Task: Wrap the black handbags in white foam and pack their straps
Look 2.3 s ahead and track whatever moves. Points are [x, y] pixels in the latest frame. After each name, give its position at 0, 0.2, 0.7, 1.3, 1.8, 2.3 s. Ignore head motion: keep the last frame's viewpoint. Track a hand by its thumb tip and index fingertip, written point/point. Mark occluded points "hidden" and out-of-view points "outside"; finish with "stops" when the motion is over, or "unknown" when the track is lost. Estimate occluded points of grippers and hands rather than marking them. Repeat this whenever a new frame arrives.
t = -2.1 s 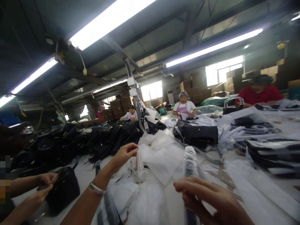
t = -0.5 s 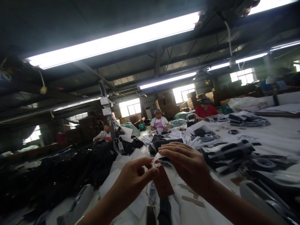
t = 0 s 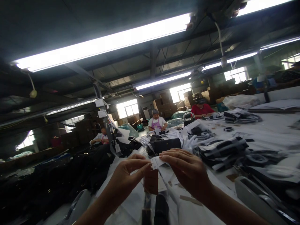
brown and white hang tag with string: [151, 179] [156, 175] [159, 195] [162, 194] [180, 191] hidden
left hand: [152, 165]/[154, 168] [151, 163]/[154, 168] [152, 168]/[152, 171] [150, 161]/[148, 170] [156, 165]/[155, 171] [169, 172]/[169, 181]
right hand: [168, 162]/[161, 159] [169, 162]/[163, 159] [167, 166]/[161, 165] [169, 177]/[164, 177] [182, 184]/[173, 180] [174, 214]/[164, 181]

